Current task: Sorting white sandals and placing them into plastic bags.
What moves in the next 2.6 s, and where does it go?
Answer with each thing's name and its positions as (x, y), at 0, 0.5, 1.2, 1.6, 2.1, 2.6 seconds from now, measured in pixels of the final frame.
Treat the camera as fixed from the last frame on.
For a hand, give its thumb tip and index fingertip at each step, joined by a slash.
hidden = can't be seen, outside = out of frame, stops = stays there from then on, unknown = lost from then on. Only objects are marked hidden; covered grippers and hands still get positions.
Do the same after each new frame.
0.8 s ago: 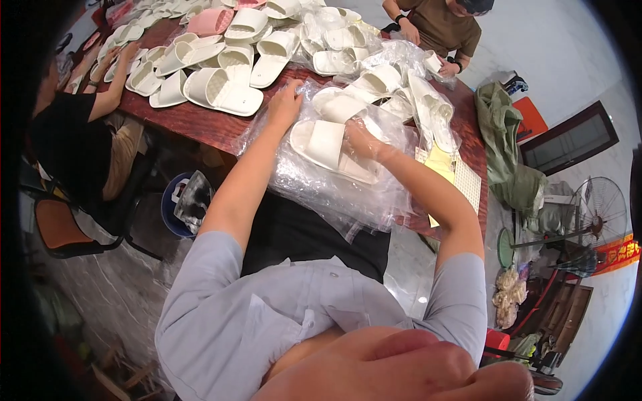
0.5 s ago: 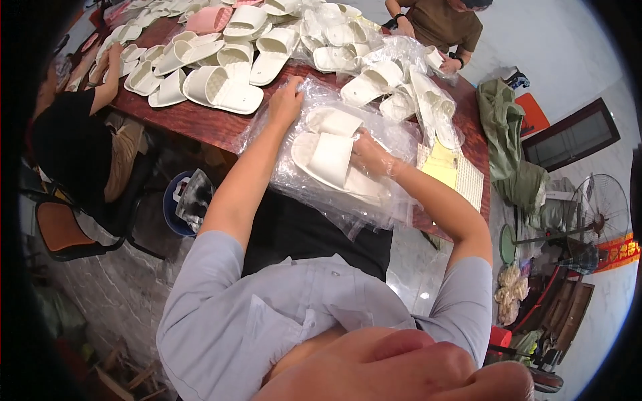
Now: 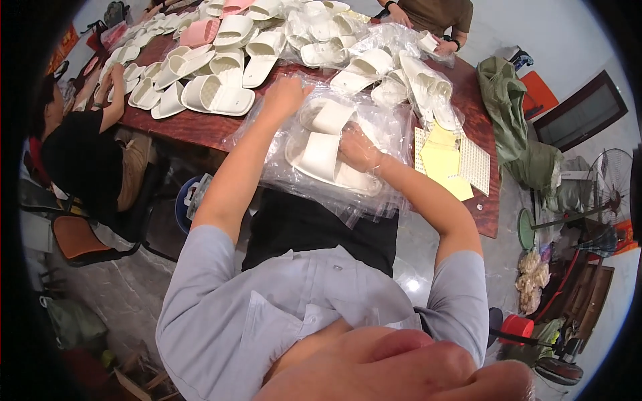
pair of white sandals: (333, 146) (338, 144) (376, 160) (378, 159) (414, 174) (440, 151)
left hand: (311, 91)/(298, 92) (302, 93)/(294, 98) (308, 94)/(307, 67) (360, 145)/(356, 117) (359, 154)/(359, 129) (362, 154)/(362, 130)
right hand: (332, 154)/(329, 148) (337, 151)/(331, 141) (383, 168)/(384, 164) (385, 166)/(383, 161) (422, 179)/(417, 171) (407, 154)/(407, 135)

